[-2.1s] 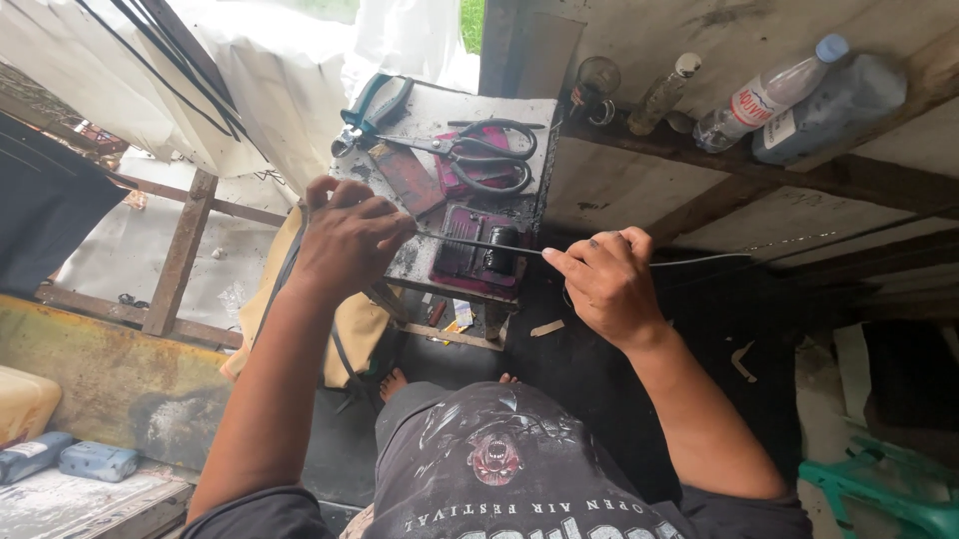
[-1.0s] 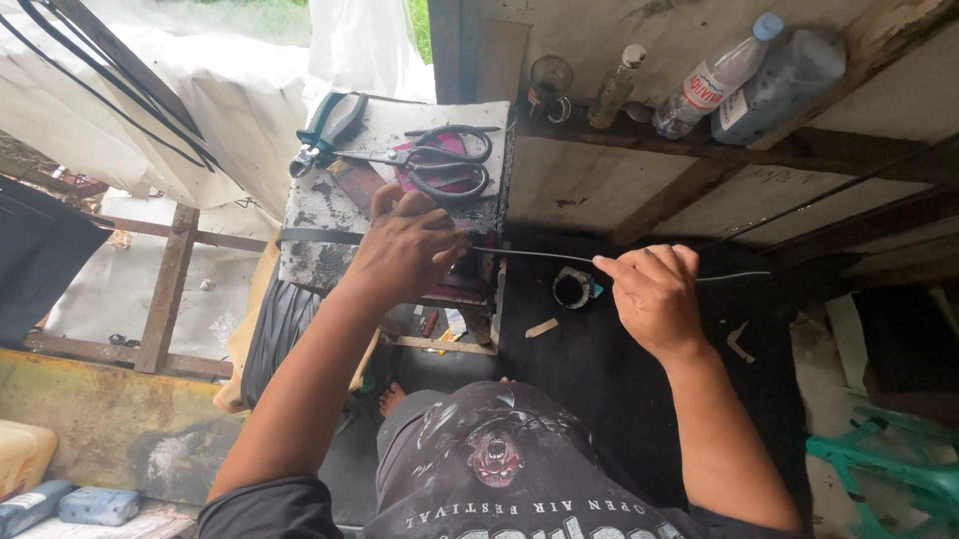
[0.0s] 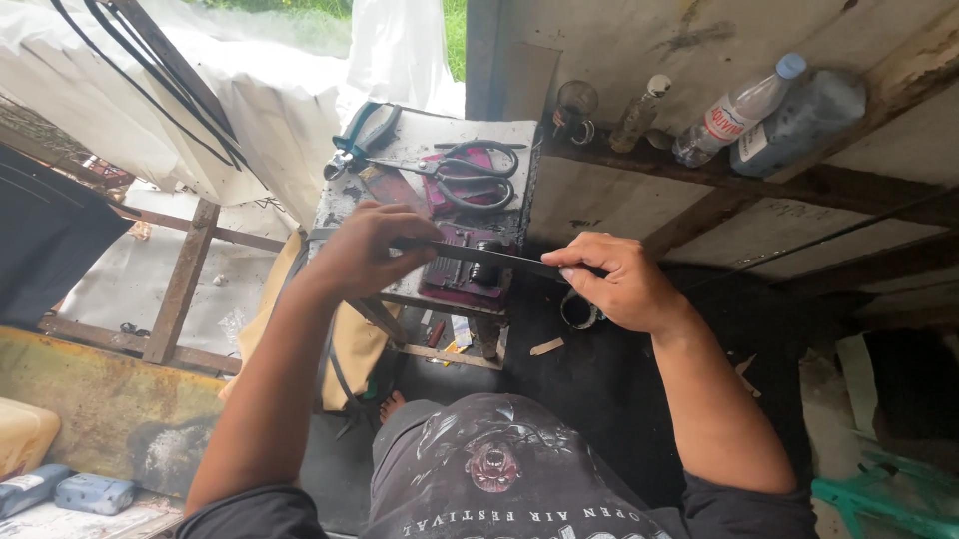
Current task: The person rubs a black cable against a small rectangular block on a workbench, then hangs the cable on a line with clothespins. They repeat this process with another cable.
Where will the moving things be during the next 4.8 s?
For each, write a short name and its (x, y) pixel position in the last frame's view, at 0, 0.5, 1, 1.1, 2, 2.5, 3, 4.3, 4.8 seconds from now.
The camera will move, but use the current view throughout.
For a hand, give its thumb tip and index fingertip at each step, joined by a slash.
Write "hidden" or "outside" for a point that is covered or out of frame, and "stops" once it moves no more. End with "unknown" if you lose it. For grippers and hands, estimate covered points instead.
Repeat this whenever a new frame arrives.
long flat black strap: (479, 256) (424, 246) (424, 251) (432, 251) (518, 268) (556, 271) (550, 276) (455, 250) (512, 257)
left hand: (437, 255)/(443, 243) (365, 239)/(370, 232) (364, 239)/(368, 239) (370, 239)/(375, 239) (451, 257)/(456, 257) (492, 260)/(493, 256) (516, 265)/(515, 258) (386, 235)/(389, 235) (437, 244)/(442, 244)
right hand: (564, 268)/(548, 260) (524, 263)/(502, 258) (524, 267)/(500, 262) (531, 269)/(506, 264) (620, 293)/(593, 286) (646, 295)/(628, 287) (608, 286)/(589, 275) (550, 266)/(525, 260) (603, 277)/(577, 271)

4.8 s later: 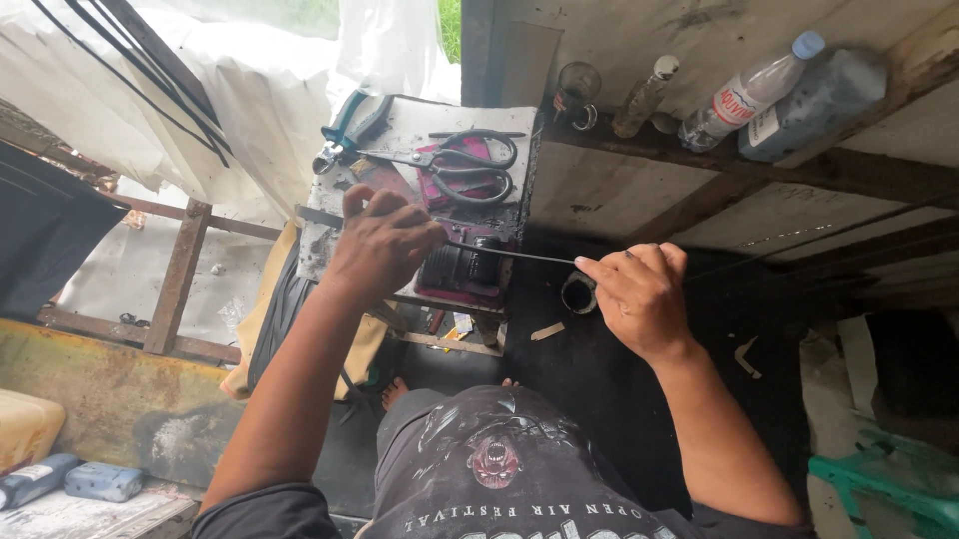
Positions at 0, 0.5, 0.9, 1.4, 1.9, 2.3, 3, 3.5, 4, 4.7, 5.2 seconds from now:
long flat black strap: (512, 253) (554, 263) (570, 266) (560, 266) (457, 246) (434, 246) (514, 258) (564, 263) (571, 273) (528, 257) (468, 242)
left hand: (434, 240)/(439, 241) (479, 249)/(483, 247) (502, 249)/(503, 245) (528, 257)/(528, 247) (381, 236)/(382, 231) (355, 232)/(361, 233) (432, 249)/(436, 253) (484, 258)/(488, 259) (476, 259)/(483, 257) (447, 254)/(447, 244) (369, 238)/(371, 228)
right hand: (606, 273)/(580, 267) (645, 282)/(623, 274) (655, 278)/(635, 268) (604, 272)/(588, 261) (557, 261)/(534, 254) (528, 262)/(505, 256) (611, 272)/(582, 268) (655, 274)/(631, 270) (669, 278)/(647, 272) (627, 261)/(605, 255) (585, 258)/(564, 250)

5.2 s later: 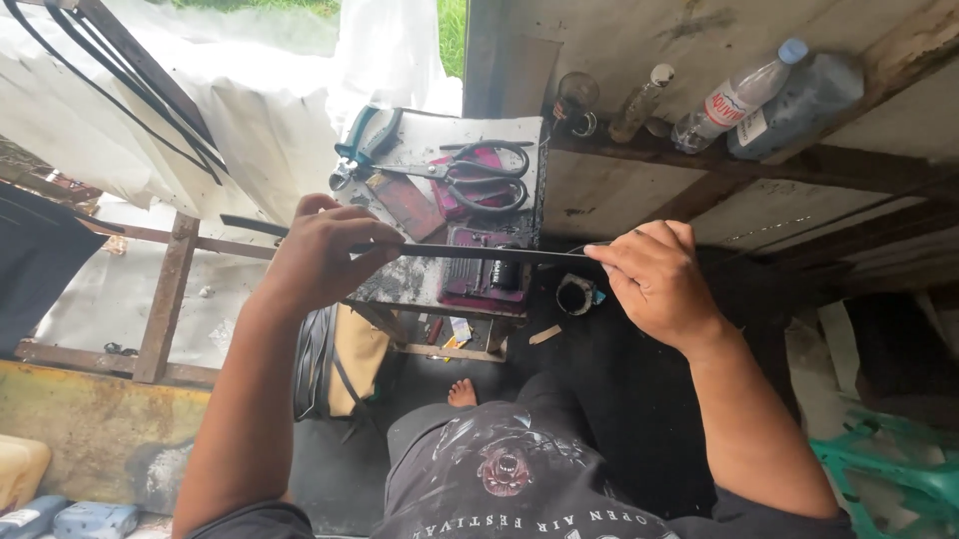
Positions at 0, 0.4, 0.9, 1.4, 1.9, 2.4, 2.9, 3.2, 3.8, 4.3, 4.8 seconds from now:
long flat black strap: (498, 253) (490, 253) (472, 250) (479, 254) (531, 260) (588, 265) (608, 270) (615, 269) (560, 263) (486, 254) (465, 252)
left hand: (400, 254)/(402, 244) (392, 248)/(397, 238) (371, 240)/(375, 239) (380, 247)/(384, 248) (431, 259)/(432, 258) (483, 263)/(488, 262) (520, 257)/(519, 255) (544, 254)/(544, 250) (480, 260)/(487, 249) (370, 249)/(376, 240) (349, 242)/(352, 247)
right hand: (611, 263)/(590, 257) (600, 266)/(582, 258) (577, 265)/(550, 256) (580, 261)/(555, 257) (636, 269)/(607, 265) (687, 275)/(662, 273) (691, 280)/(675, 271) (687, 279)/(666, 275) (636, 261)/(616, 254) (585, 259)/(566, 252) (562, 263)/(537, 257)

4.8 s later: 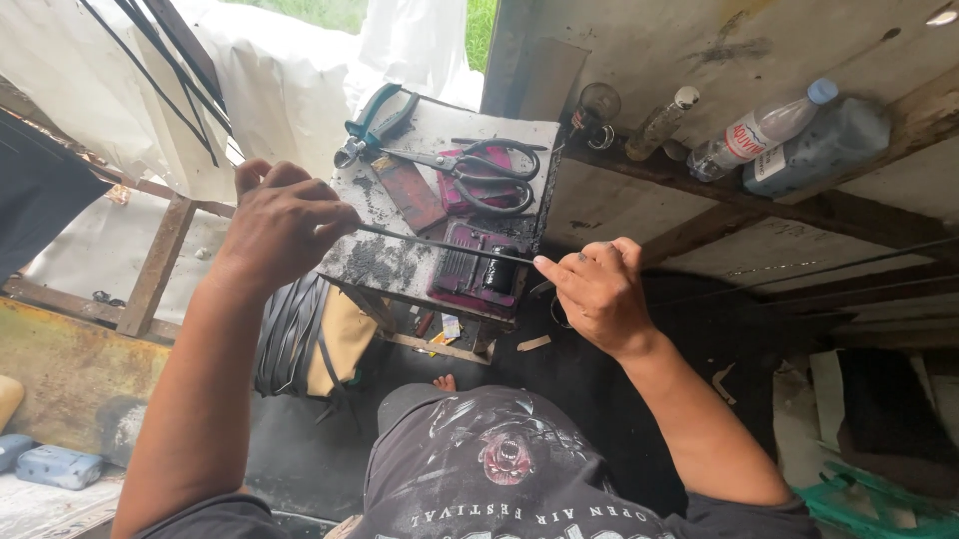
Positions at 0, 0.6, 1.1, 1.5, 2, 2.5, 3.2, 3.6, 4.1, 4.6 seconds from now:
long flat black strap: (465, 249) (484, 255) (539, 267) (586, 276) (599, 280) (621, 288) (659, 304) (689, 303) (687, 267) (666, 278)
left hand: (349, 222)/(352, 227) (370, 229)/(370, 233) (429, 247)/(425, 247) (465, 256)/(467, 257) (464, 258)/(463, 260) (487, 263)/(488, 263) (511, 274)/(513, 277) (523, 264)/(531, 259) (507, 249)/(509, 254) (493, 242)/(493, 251)
right hand: (561, 272)/(537, 263) (581, 277)/(557, 270) (638, 287)/(610, 283) (676, 296)/(652, 293) (689, 303)/(667, 300) (715, 317)/(695, 310) (751, 331)/(727, 324) (780, 336)/(770, 330) (784, 313)/(774, 308) (745, 302)/(733, 301)

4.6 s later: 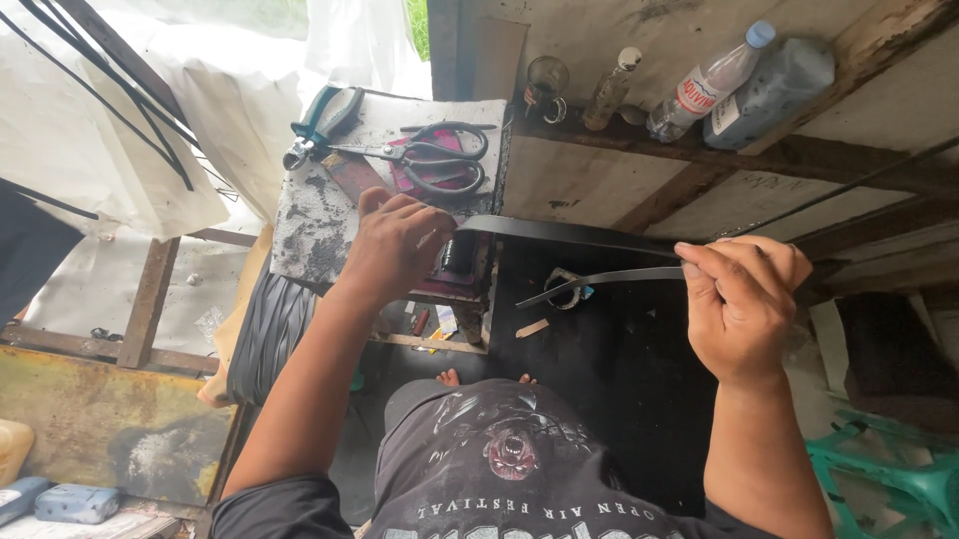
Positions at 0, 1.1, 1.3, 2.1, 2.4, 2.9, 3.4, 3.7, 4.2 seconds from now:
long flat black strap: (614, 240) (664, 276) (663, 307) (938, 464) outside outside outside outside outside
left hand: (447, 226)/(447, 236) (477, 239)/(486, 247) (501, 237)/(502, 246) outside outside outside outside outside outside
right hand: (692, 253)/(680, 253) (724, 329)/(711, 316) (710, 338)/(698, 329) (929, 451)/(894, 435) outside outside outside outside outside

